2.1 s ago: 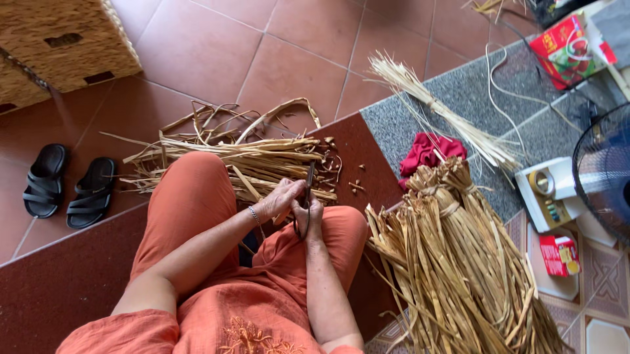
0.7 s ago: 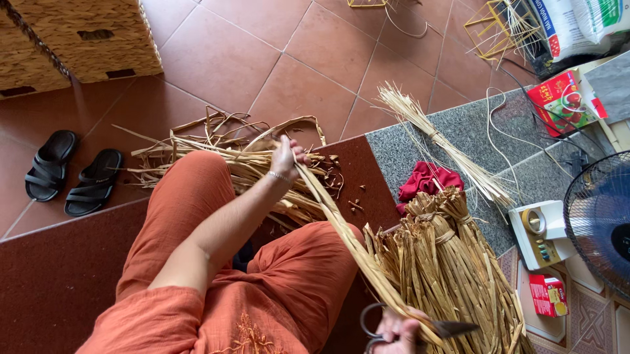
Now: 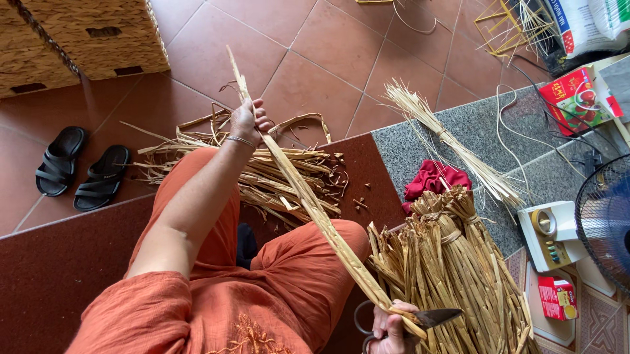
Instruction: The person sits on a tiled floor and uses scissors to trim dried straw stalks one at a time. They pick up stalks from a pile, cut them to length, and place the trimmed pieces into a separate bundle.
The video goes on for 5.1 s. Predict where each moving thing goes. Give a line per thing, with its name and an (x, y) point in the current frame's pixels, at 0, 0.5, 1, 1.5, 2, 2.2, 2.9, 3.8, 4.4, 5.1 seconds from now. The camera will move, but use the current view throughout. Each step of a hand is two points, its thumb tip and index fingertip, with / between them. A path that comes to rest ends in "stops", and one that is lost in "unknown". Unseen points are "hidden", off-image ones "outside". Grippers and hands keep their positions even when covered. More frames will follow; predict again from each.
metal scissors: (406, 323) (344, 280) (308, 212) (302, 217) (312, 227) (298, 225) (312, 224) (315, 219) (449, 296) outside
few long straw stalks: (315, 211) (267, 217) (259, 236) (259, 236) (259, 236) (259, 236) (259, 236) (259, 236) (355, 224) (371, 291)
straight tan straw stalk: hidden (235, 79) (273, 109) (316, 159) (302, 154) (299, 155) (305, 174) (331, 207) (416, 260) (423, 344)
left hand: (249, 90)/(263, 96) (224, 63)/(242, 70) (276, 121)/(273, 129) (302, 186)/(298, 188) (292, 178)/(296, 180) (290, 176)/(294, 180) (285, 194)/(287, 200) (297, 224)/(317, 201) (285, 181)/(294, 177) (291, 236)/(284, 217)
right hand: (399, 320)/(397, 309) (326, 269)/(323, 268) (304, 211)/(303, 199) (307, 214)/(295, 205) (330, 218)/(304, 207) (317, 218)/(290, 206) (328, 219)/(301, 209) (305, 215)/(303, 211) (461, 278)/(448, 276) outside

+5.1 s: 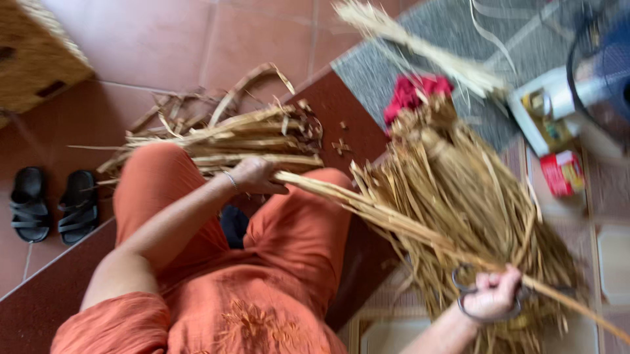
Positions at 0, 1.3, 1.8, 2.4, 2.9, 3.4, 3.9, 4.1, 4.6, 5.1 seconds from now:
metal scissors: (497, 292) (408, 282) (323, 170) (310, 150) (304, 143) (306, 148) (310, 152) (310, 152) (303, 139) (294, 140)
loose bundle of dried straw stalks: (231, 140) (231, 140) (231, 140) (231, 140) (209, 141) (208, 177) (225, 164) (229, 170) stops
few long straw stalks: (379, 216) (304, 169) (249, 162) (229, 131) (229, 131) hidden hidden hidden hidden hidden
long curved straw stalk: (246, 79) (246, 79) hidden hidden hidden hidden hidden hidden (212, 86) (215, 85)
left hand: (285, 191)/(273, 174) (320, 149)/(323, 139) (245, 161)/(243, 146) (247, 129)/(219, 91) (245, 150)/(233, 118) (239, 198)/(257, 163) (249, 168)/(240, 135) (263, 173)/(250, 145) (207, 106)/(203, 107) (214, 114)/(204, 111)
right hand: (518, 270)/(508, 272) (407, 270)/(402, 258) (328, 159)/(314, 154) (311, 141)/(302, 137) (304, 133)/(298, 132) (305, 138)/(298, 136) (310, 142)/(302, 140) (310, 141)/(302, 139) (302, 131)/(295, 129) (293, 134)/(287, 133)

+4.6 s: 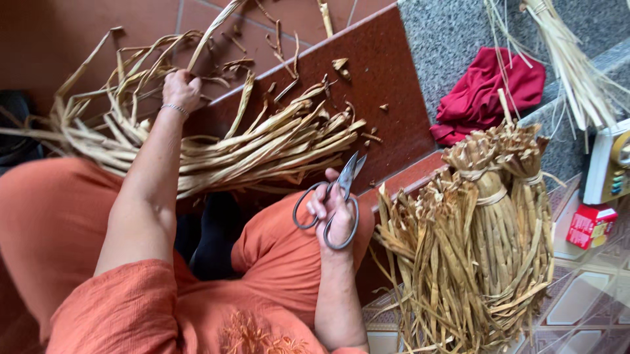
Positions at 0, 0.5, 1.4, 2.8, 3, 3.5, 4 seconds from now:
metal scissors: (337, 197) (324, 191) (321, 216) (283, 249) (285, 255) (374, 299) (399, 309)
long curved straw stalk: (212, 29) (214, 9) (263, 204) (211, 272) (241, 276) (298, 294) (256, 257)
left hand: (203, 68)/(196, 64) (211, 70)/(197, 58) (227, 284)/(227, 285) (244, 222)/(251, 209) (254, 237)/(253, 220) (233, 238)/(251, 252) (78, 99)/(105, 92)
right hand: (339, 187)/(329, 173) (325, 182)/(316, 171) (305, 208)/(315, 199) (278, 249)/(276, 219) (278, 257)/(276, 234) (385, 292)/(370, 276) (416, 302)/(404, 296)

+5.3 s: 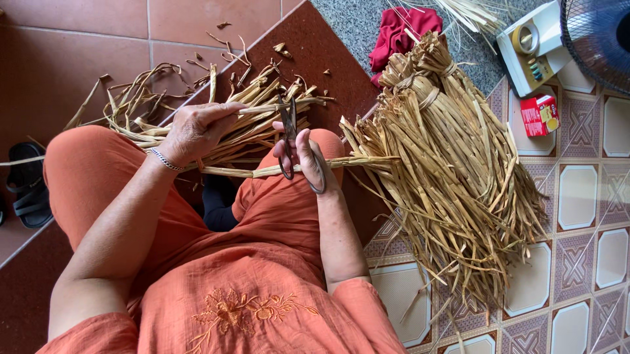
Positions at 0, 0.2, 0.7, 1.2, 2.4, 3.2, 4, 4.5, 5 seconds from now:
metal scissors: (293, 143) (299, 142) (299, 141) (293, 138) (294, 143) (342, 128) (436, 202) (430, 213) (417, 221)
long curved straw stalk: (305, 165) (305, 165) (305, 165) (305, 165) (305, 165) (329, 105) (451, 187) (452, 203) (458, 205)
left hand: (237, 118)/(241, 106) (237, 120)/(241, 108) (241, 123)/(243, 112) (261, 140)/(262, 132) (240, 109)/(242, 108) (145, 82)/(149, 77) (148, 84)/(145, 71) (205, 102)/(199, 90) (223, 124)/(212, 110)
right hand: (310, 131)/(278, 125) (307, 135)/(283, 126) (305, 136)/(284, 148) (310, 120)/(277, 135) (283, 146)/(283, 145) (338, 132)/(329, 138) (463, 189)/(451, 185) (459, 204)/(443, 198) (436, 208)/(426, 203)

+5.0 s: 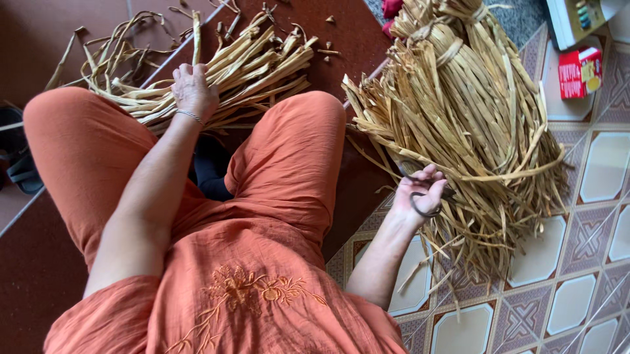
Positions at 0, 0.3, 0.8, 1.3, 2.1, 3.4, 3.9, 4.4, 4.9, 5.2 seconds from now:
metal scissors: (425, 192) (377, 167) (285, 97) (256, 111) (247, 113) (286, 94) (281, 89) (256, 100) (262, 96) (262, 99)
small bunch of flat straw stalks: hidden hidden (259, 69) (230, 88) (218, 93) (213, 75) (251, 65) (223, 80) (219, 79) (216, 79)
left hand: (220, 83)/(208, 67) (207, 74)/(195, 66) (232, 101)/(227, 89) (217, 70)/(218, 55) (223, 83)/(223, 84) (230, 71)/(223, 67) (242, 88)/(233, 83) (228, 64)/(227, 59) (226, 61)/(226, 54) (226, 63)/(227, 61)
right hand: (448, 179)/(437, 173) (379, 150)/(375, 144) (269, 80)/(269, 79) (231, 117)/(236, 104) (236, 105)/(236, 100) (278, 75)/(271, 75) (264, 67)/(261, 67) (230, 101)/(233, 90) (243, 84)/(242, 79) (248, 84)/(243, 74)

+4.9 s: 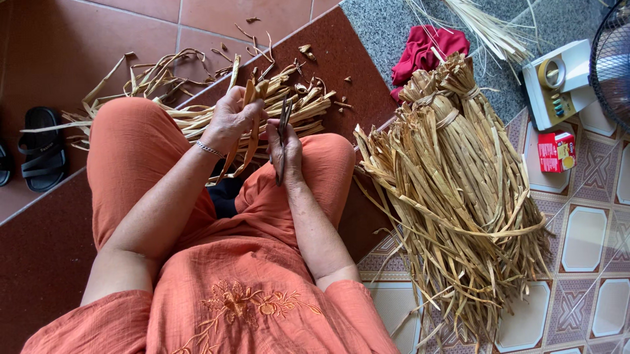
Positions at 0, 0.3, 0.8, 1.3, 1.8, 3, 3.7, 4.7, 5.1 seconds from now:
metal scissors: (282, 136) (283, 138) (275, 141) (274, 141) (283, 137) (307, 128) (285, 130) (269, 132) (268, 135)
small bunch of flat straw stalks: (248, 116) (247, 116) (245, 121) (246, 122) (249, 124) (265, 114) (253, 111) (239, 114) (239, 112)
left hand: (258, 102)/(258, 97) (258, 104)/(259, 103) (260, 113)/(258, 110) (261, 114)/(258, 113) (256, 115)/(257, 116) (272, 124)/(265, 122) (266, 106)/(263, 104) (258, 105)/(255, 107) (256, 104)/(254, 106)
right hand: (269, 123)/(268, 119) (273, 124)/(269, 115) (269, 128)/(262, 125) (271, 129)/(261, 135) (290, 122)/(270, 131) (293, 110)/(299, 108) (265, 128)/(266, 120) (265, 127)/(258, 129) (264, 129)/(260, 136)

